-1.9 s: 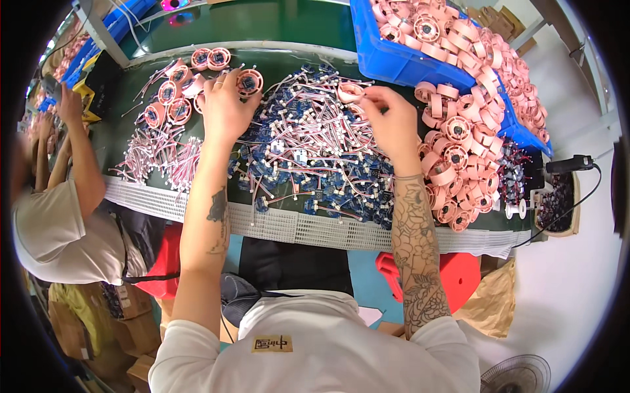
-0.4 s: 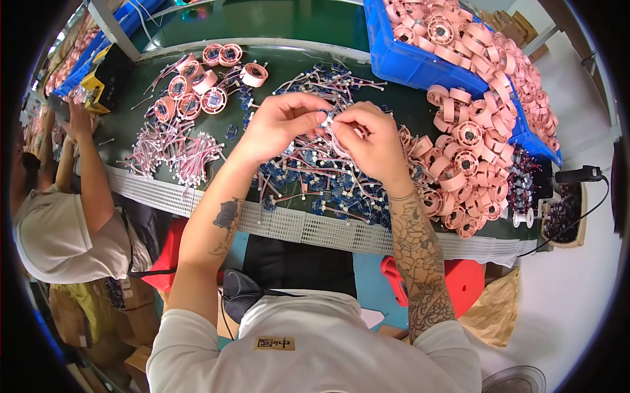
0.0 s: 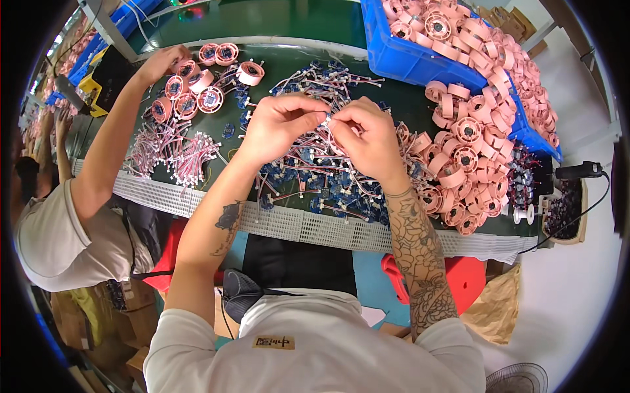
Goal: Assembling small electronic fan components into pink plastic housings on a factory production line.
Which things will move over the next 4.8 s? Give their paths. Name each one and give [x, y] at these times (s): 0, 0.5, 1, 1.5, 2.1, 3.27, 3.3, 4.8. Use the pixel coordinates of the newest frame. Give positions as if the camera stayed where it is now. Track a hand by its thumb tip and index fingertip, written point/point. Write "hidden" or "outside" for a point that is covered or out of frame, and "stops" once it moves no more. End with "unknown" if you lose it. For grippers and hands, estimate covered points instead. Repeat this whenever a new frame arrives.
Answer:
pink round fan housing: [338, 136] [342, 138] [321, 116] [329, 115] [324, 113] [331, 122] [331, 123] [335, 118]
small blue circuit board with wire: [326, 117] [325, 103] [323, 81] [341, 73] hidden [333, 121] stops
left hand: [320, 117]/[326, 110] [332, 123]/[327, 92] [332, 142]/[332, 100] [332, 142]/[336, 95] [322, 136]/[329, 91] [326, 141]/[336, 99] [326, 141]/[336, 100] [329, 140]/[338, 95]
right hand: [331, 124]/[337, 124] [338, 114]/[337, 112] [327, 123]/[336, 118] [340, 113]/[343, 109] [350, 110]/[362, 82] [336, 122]/[342, 111] [336, 121]/[342, 111] [332, 114]/[331, 97]

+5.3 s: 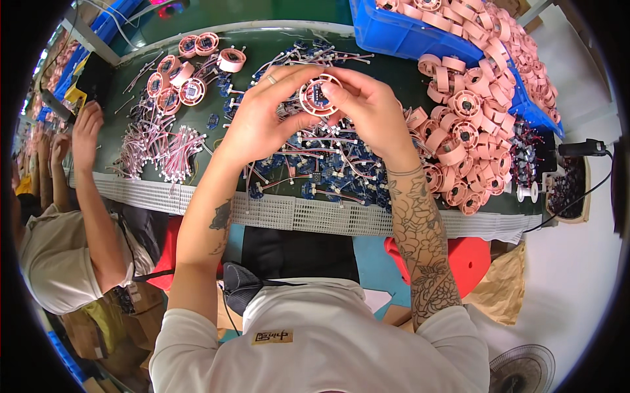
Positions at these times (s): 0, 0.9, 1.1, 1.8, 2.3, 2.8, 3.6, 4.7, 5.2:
pink round fan housing: [320, 95] [217, 82] [216, 83] [213, 89] stops
pink round fan housing: hidden [359, 88] [360, 88] [336, 92] [336, 93] [338, 93] [338, 93] [358, 104] [361, 108]
small blue circuit board with wire: [319, 95] [216, 83] [215, 83] stops
small blue circuit board with wire: hidden hidden hidden hidden hidden hidden [276, 63] [268, 63] [280, 77]
left hand: [316, 120]/[322, 70] [220, 84]/[203, 61] [245, 71]/[238, 52] [302, 102]/[306, 80] [302, 100]/[312, 82] [302, 95]/[301, 80] [274, 68]/[271, 61] [261, 65]/[267, 50] [271, 76]/[284, 61]
right hand: [324, 86]/[317, 74] [378, 84]/[384, 68] [356, 86]/[367, 74] [344, 106]/[336, 82] [351, 103]/[348, 81] [372, 108]/[375, 95] [354, 107]/[358, 73] [346, 108]/[357, 88] [350, 85]/[350, 74]

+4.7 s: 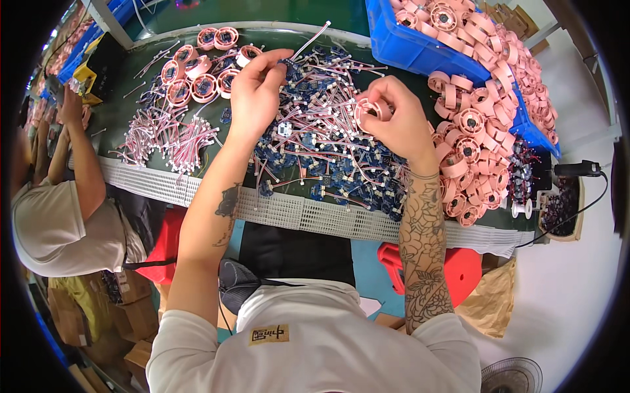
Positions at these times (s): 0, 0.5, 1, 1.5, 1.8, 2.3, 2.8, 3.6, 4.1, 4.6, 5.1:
pink round fan housing: [371, 113] [373, 118] [358, 126] [353, 128] [352, 129] [351, 129] [348, 129] [344, 121] [342, 115] [332, 102] [335, 105]
small blue circuit board with wire: [288, 65] [302, 80] [332, 100] [335, 105] [337, 106] [333, 102] [333, 100] [334, 103] [343, 75] [326, 68] [345, 65]
left hand: [282, 66]/[289, 52] [294, 77]/[307, 65] [326, 100]/[335, 92] [325, 104]/[335, 96] [326, 104]/[334, 94] [325, 101]/[330, 88] [326, 100]/[330, 86] [326, 102]/[331, 91] [351, 146]/[346, 90] [341, 132]/[337, 84] [338, 135]/[343, 84]
right hand: [360, 116]/[372, 98] [365, 95]/[367, 84] [348, 107]/[351, 102] [348, 107]/[350, 104] [345, 109]/[347, 106] [342, 107]/[345, 105] [340, 108]/[344, 107] [340, 107]/[344, 105] [358, 88]/[353, 84] [352, 96]/[351, 89] [353, 99]/[351, 93]

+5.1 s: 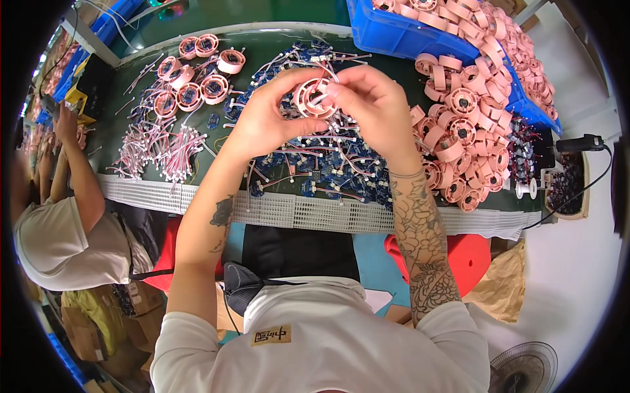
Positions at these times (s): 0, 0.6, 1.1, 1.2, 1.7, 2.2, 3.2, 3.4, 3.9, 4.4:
small blue circuit board with wire: [321, 57] [303, 60] [315, 70] [324, 57] [320, 81] [316, 104] [316, 101] [317, 102] [313, 100] [319, 97]
right hand: [331, 90]/[330, 84] [320, 98]/[321, 93] [315, 105]/[321, 95] [323, 98]/[332, 85] [345, 104]/[334, 91] [324, 105]/[327, 94] [318, 97]/[309, 80] stops

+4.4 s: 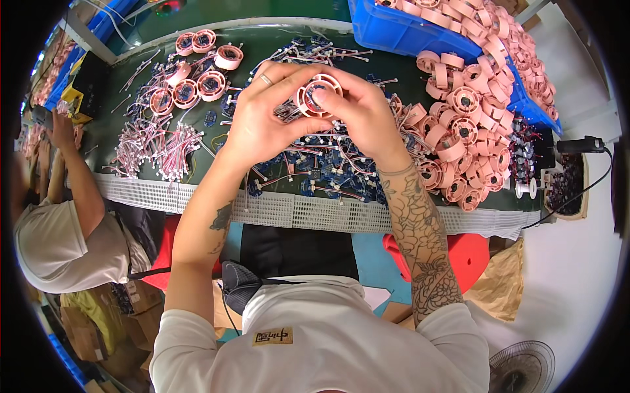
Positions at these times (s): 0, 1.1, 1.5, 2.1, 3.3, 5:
pink round fan housing: [320, 96] [212, 96] [212, 96] [212, 96] [212, 96] hidden
small blue circuit board with wire: [318, 95] [209, 91] [209, 91] [209, 91] hidden hidden
left hand: [325, 126]/[322, 70] [163, 56]/[173, 21] [164, 118]/[172, 108] [209, 285]/[206, 274] [161, 360]/[158, 346] [208, 127]/[207, 122]
right hand: [317, 92]/[307, 73] [350, 68]/[352, 56] [328, 65]/[330, 50] [342, 62]/[342, 47] [422, 173]/[428, 155] [351, 258]/[353, 250]

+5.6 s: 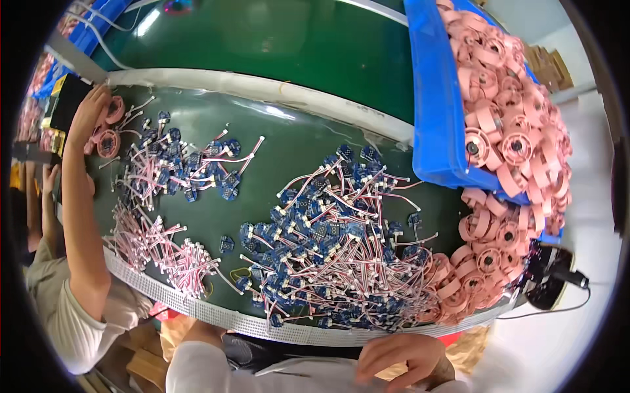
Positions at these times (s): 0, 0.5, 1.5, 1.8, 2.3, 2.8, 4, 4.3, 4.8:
bunch of blue wired circuit boards: [182, 165] [182, 165] [241, 170] [239, 189] [248, 177] [255, 214] stops
heap of pink fan housings: [482, 257] [482, 257] [482, 257] [482, 257] [482, 257] [482, 257] [477, 264] [459, 236] [469, 242]
left hand: [110, 100]/[109, 89] [200, 278]/[203, 264] [285, 160]/[249, 130] [275, 150]/[242, 114] [257, 137]/[245, 128] [367, 253]/[375, 233] [387, 301]/[408, 283] [389, 302]/[409, 283] [393, 314]/[416, 298]
right hand: outside/[365, 381] [388, 366]/[387, 348] [371, 312]/[374, 308] [368, 318]/[370, 315] [411, 329]/[416, 325] [478, 293]/[491, 288] [461, 287]/[482, 283] [470, 293]/[491, 293] [454, 258]/[483, 252]

